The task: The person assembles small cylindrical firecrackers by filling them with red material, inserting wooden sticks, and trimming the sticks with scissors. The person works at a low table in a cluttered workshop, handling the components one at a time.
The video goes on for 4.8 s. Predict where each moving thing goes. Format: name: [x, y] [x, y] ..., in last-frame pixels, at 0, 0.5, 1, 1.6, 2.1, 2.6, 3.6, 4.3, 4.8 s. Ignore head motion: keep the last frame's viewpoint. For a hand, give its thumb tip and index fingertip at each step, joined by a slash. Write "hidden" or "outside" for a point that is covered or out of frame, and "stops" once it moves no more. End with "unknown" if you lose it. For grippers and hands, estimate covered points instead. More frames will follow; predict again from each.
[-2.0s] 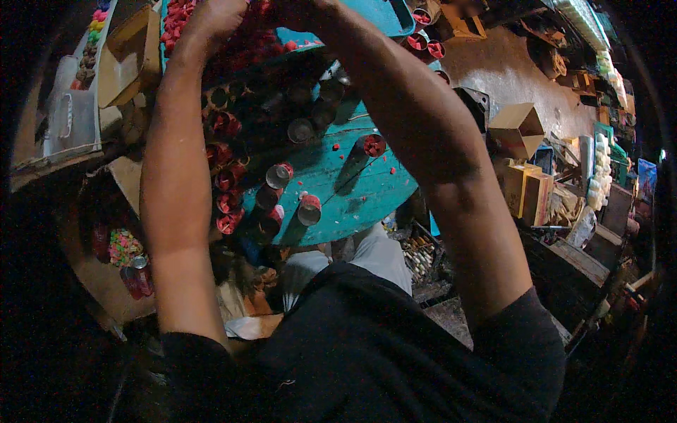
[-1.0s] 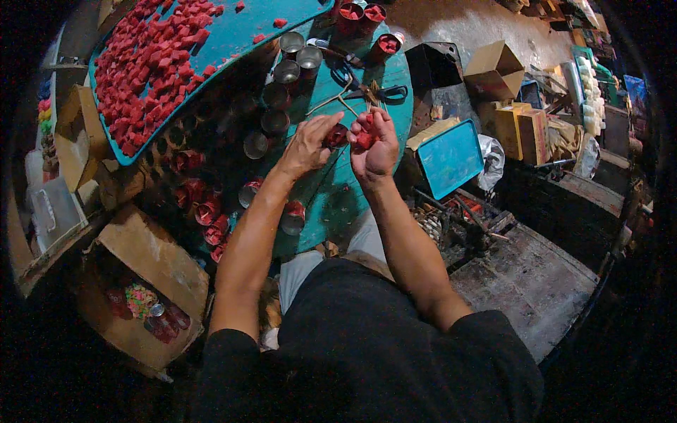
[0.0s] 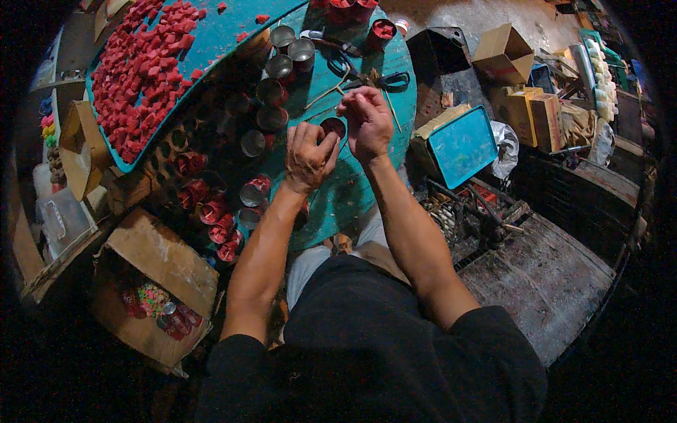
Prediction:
handful of red chunks: [358, 112] [368, 110] [338, 135] hidden hidden hidden hidden hidden hidden
left hand: [336, 143]/[333, 138] [336, 142]/[331, 140] [329, 135]/[327, 132] [333, 145]/[332, 138] [334, 148]/[322, 114] [335, 143]/[313, 113] [342, 139]/[323, 107] [336, 142]/[333, 134] [332, 138]/[328, 133]
right hand: [359, 96]/[354, 91] [371, 96]/[366, 96] [339, 144]/[337, 126] [338, 133]/[329, 117] [343, 76]/[343, 63] [182, 44]/[194, 26] [183, 38]/[182, 35] [345, 131]/[341, 117] [347, 138]/[346, 124]

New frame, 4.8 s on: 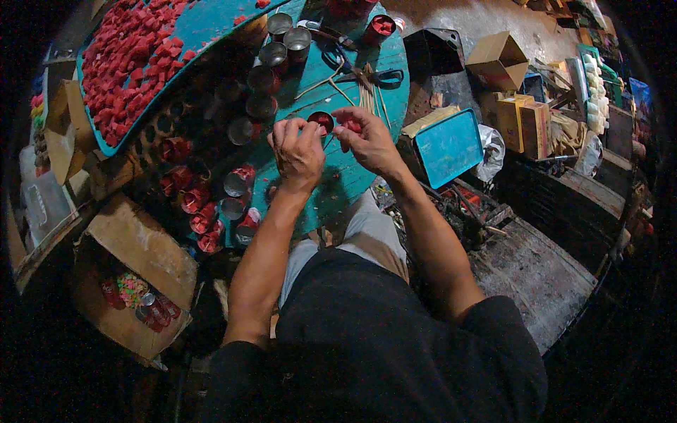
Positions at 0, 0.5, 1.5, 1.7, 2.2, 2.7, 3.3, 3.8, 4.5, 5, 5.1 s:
red can filled with red chunks: [320, 124] [320, 128] [323, 129] [323, 129] [322, 130] [325, 128] [377, 55] [386, 38] stops
empty red can: [297, 42] [297, 42] [297, 42] [297, 42] [297, 42] [297, 42] [297, 42] [297, 42] [323, 125] stops
handful of red chunks: [350, 127] [327, 129] [343, 132] hidden hidden hidden hidden hidden hidden hidden hidden
left hand: [320, 130]/[317, 124] [318, 137]/[315, 130] [312, 135]/[308, 123] [320, 145]/[304, 120] [324, 150]/[304, 119] [330, 137]/[312, 114] [375, 69]/[360, 47] [345, 58]/[335, 39] [323, 138]/[317, 129] [353, 141]/[346, 136] [351, 139]/[349, 138]
right hand: [336, 131]/[335, 117] [331, 130]/[331, 115] [337, 147]/[339, 135] [339, 137]/[339, 125] [331, 151]/[333, 124] [365, 110]/[370, 104] [371, 44]/[373, 18] [395, 87]/[396, 85] [353, 121]/[361, 128] [363, 163]/[364, 169] [360, 169]/[360, 173]

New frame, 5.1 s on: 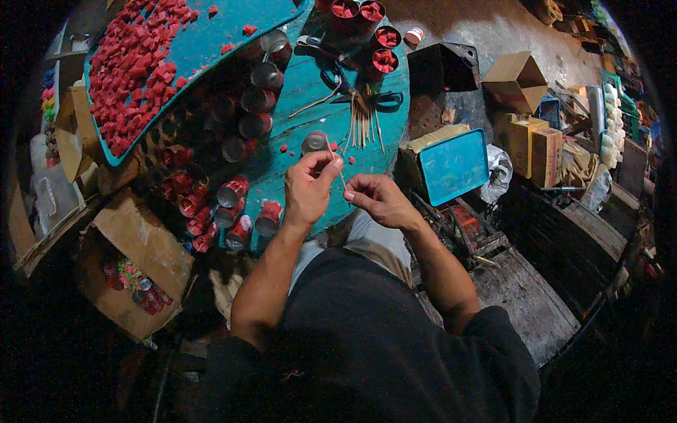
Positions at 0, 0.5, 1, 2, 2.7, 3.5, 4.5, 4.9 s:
empty red can: [315, 144] [315, 144] [313, 181] [301, 176] [288, 184] [291, 186] [301, 202] [301, 220]
dark blue-handled scissors: [372, 100] [372, 100] [372, 100] [341, 126] [340, 158] [329, 159] [337, 175] [334, 227]
thin wooden stick: [337, 165] [351, 165] [329, 156] [339, 122] stops
left hand: [338, 164]/[338, 162] [292, 139]/[300, 148] [317, 184]/[311, 161] [316, 177]/[298, 151] [298, 191]/[290, 152] [297, 178]/[286, 157] [288, 191]/[289, 177] [296, 238]/[304, 214]
right hand: [345, 194]/[346, 197] [359, 185]/[356, 182] [347, 161]/[346, 149] [372, 117]/[367, 107] [351, 183]/[359, 165] [338, 182]/[365, 182] [341, 193]/[360, 194] [370, 198]/[360, 183]

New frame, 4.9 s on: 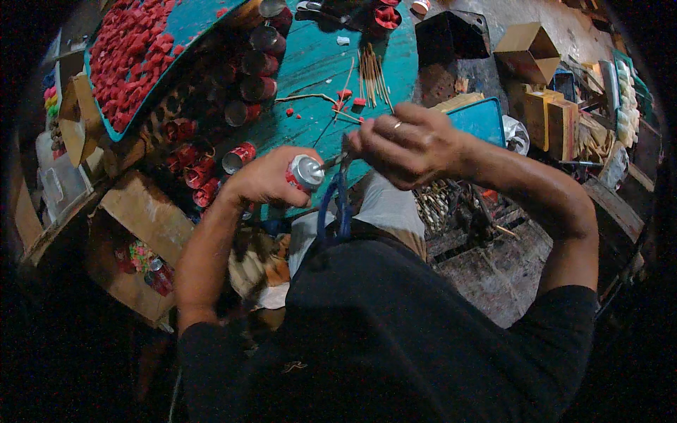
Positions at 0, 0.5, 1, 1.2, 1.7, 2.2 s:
empty red can: [305, 172] [279, 170] [281, 155] [280, 155] [281, 158] [281, 161]
dark blue-handled scissors: [342, 182] [345, 107] [317, 126] [303, 132] [293, 148] [291, 147]
left hand: [304, 199]/[312, 174] [303, 185]/[296, 151] [299, 165]/[281, 133] [290, 165]/[282, 132] [289, 169]/[281, 135] [292, 173]/[284, 141]
right hand: [379, 150]/[367, 133] [348, 120]/[360, 122] [332, 154]/[356, 143] [333, 152]/[353, 138] [336, 150]/[341, 131] [335, 152]/[341, 133]

